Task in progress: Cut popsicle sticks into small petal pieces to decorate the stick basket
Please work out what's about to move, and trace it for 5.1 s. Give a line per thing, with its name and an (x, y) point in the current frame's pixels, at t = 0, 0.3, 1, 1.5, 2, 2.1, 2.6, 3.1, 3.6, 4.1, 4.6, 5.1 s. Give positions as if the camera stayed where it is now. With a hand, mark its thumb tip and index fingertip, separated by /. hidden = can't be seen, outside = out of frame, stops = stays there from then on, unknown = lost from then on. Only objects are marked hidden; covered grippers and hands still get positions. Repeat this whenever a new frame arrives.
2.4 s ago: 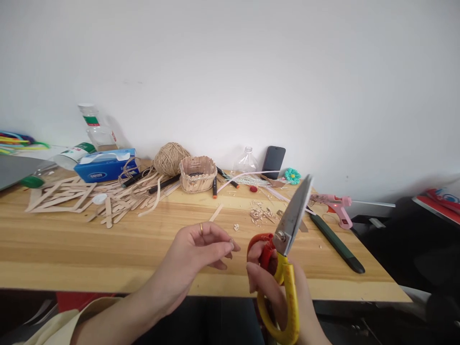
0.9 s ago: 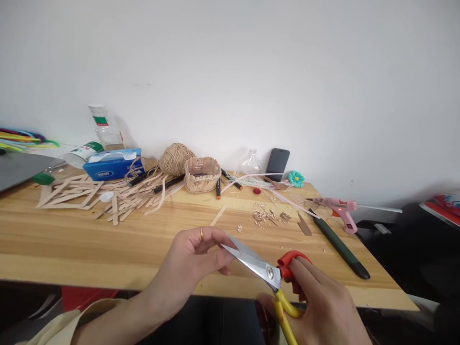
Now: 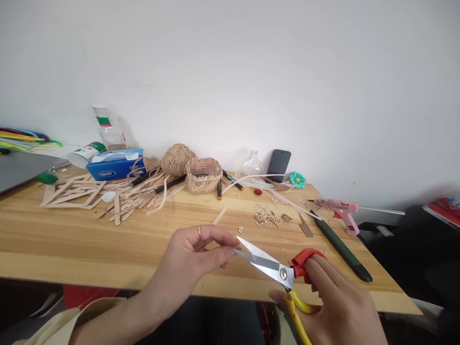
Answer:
scissors with red and yellow handles: (289, 279) (288, 279) (294, 251) (277, 240) (277, 231) (277, 231) (275, 226) stops
small wooden petal piece: (237, 250) (236, 248) (234, 238) (233, 234) (238, 229) (239, 228) (244, 224) (244, 232) (243, 235) (242, 237) stops
left hand: (237, 251)/(235, 244) (236, 251)/(233, 246) (231, 241)/(231, 241) (229, 224)/(231, 232) (233, 235)/(234, 239) (234, 233)/(234, 239) (244, 224)/(241, 225) (241, 230)/(243, 225) (240, 229)/(240, 234) (241, 234)/(239, 239) stops
right hand: (275, 285)/(296, 276) (277, 284)/(297, 278) (280, 259)/(304, 271) (284, 253)/(284, 245) (286, 240)/(282, 231) (286, 240)/(282, 231) (253, 229)/(249, 220) (246, 231)/(243, 228) (262, 233)/(260, 237) (260, 238)/(255, 245) (257, 236)/(252, 243) (250, 238)/(247, 245)

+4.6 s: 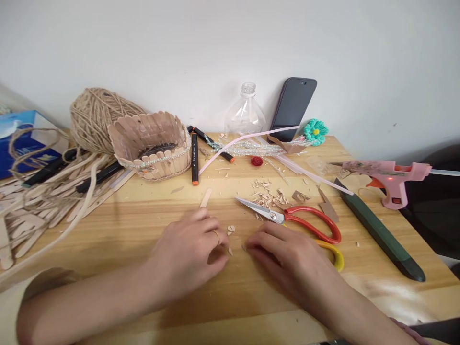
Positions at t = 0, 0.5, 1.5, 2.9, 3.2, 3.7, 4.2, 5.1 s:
scissors with red and yellow handles: (286, 219) (286, 219) (286, 219) (286, 219) (286, 219) (288, 223) (299, 222) (413, 157)
small wooden petal piece: (230, 251) (231, 252) (232, 252) (229, 237) stops
left hand: (224, 247)/(223, 252) (226, 244)/(225, 252) (228, 244)/(225, 254) (227, 237)/(225, 233) (224, 235)/(226, 232) (188, 238)/(196, 244) (147, 293)/(145, 318) (169, 212)/(170, 208)
right hand: (256, 244)/(248, 254) (246, 248)/(241, 258) (240, 247)/(237, 259) (266, 231)/(258, 238) (274, 223)/(266, 227) (303, 234)/(300, 212) (313, 238)/(306, 218) (317, 169)/(324, 176)

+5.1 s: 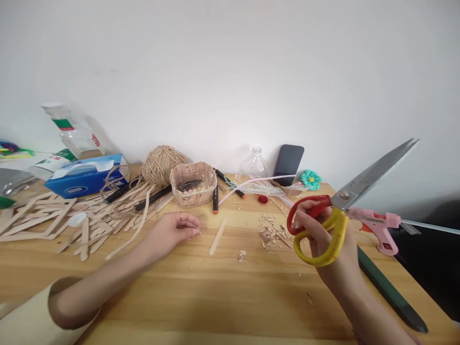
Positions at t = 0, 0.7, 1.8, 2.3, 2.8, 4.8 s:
scissors with red and yellow handles: (339, 208) (317, 203) (288, 221) (286, 220) (279, 223) (266, 235)
short popsicle stick fragment: hidden hidden (252, 226) (256, 232) (244, 208) (245, 207)
left hand: (200, 231)/(199, 229) (197, 216)/(202, 224) (258, 232)/(250, 227) (262, 236)/(253, 237) (250, 212)/(243, 210) (248, 213)/(242, 212)
right hand: (297, 209)/(302, 215) (287, 207)/(292, 211) (256, 230)/(261, 227) (252, 232)/(265, 228) (260, 232)/(261, 232) (253, 246)/(258, 253)

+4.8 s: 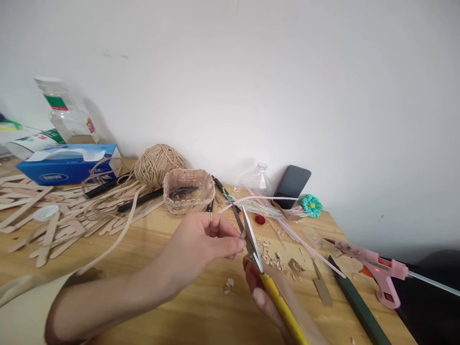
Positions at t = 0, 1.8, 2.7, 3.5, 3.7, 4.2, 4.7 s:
scissors with red and yellow handles: (262, 272) (263, 274) (260, 274) (263, 274) (263, 274) (268, 262) (265, 259)
short popsicle stick fragment: (243, 235) (244, 233) (240, 240) (238, 231) stops
left hand: (246, 246)/(239, 243) (244, 237)/(243, 234) (240, 248)/(237, 245) (233, 234)/(234, 232) (234, 234)/(232, 233) (237, 228)/(234, 226) (241, 227)/(238, 220)
right hand: (246, 288)/(248, 291) (265, 295)/(248, 297) (254, 293)/(250, 294) (258, 295)/(260, 301) (257, 294)/(259, 299) (263, 280)/(267, 296) (259, 274)/(255, 293)

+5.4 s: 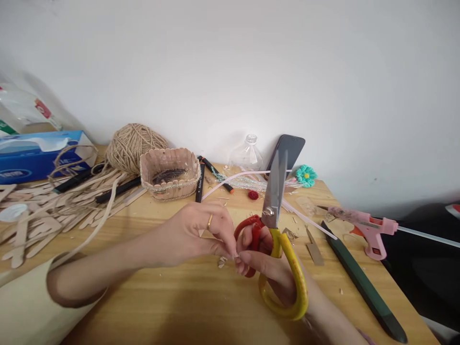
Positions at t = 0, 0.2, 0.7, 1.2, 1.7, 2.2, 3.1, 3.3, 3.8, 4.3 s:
scissors with red and yellow handles: (271, 228) (282, 230) (289, 233) (268, 231) (250, 242) (249, 242) (249, 243) (247, 244) (245, 244) (247, 248)
short popsicle stick fragment: (236, 257) (237, 245) (241, 236) (223, 197) (221, 198) (223, 204) (223, 204) (221, 202) (221, 204) (221, 207)
left hand: (237, 250)/(237, 264) (235, 242)/(239, 237) (237, 235)/(234, 236) (224, 197)/(221, 199) (221, 197)/(219, 199) (222, 203)/(218, 202) (224, 206)/(223, 203) (222, 203)/(220, 204) (222, 205)/(219, 206) (220, 206)/(218, 208)
right hand: (237, 255)/(245, 250) (237, 245)/(250, 242) (244, 237)/(255, 241) (252, 246)/(243, 241) (232, 262)/(234, 253) (241, 266)/(236, 257) (229, 259)/(251, 264) (227, 261)/(248, 264) (229, 264)/(245, 265) (219, 261)/(250, 268)

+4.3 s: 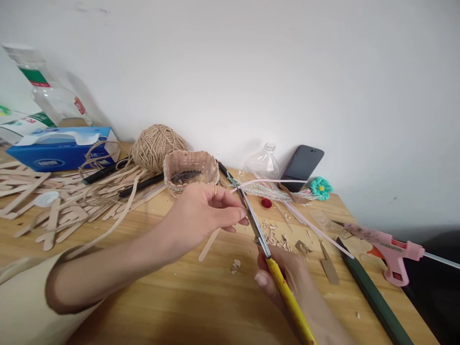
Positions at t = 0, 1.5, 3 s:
scissors with red and yellow handles: (269, 259) (284, 232) (294, 227)
left hand: (245, 214)/(244, 216) (220, 276)/(222, 286) (241, 337)/(249, 312)
right hand: (243, 269)/(269, 279) (266, 246)/(271, 256) (275, 242)/(285, 252)

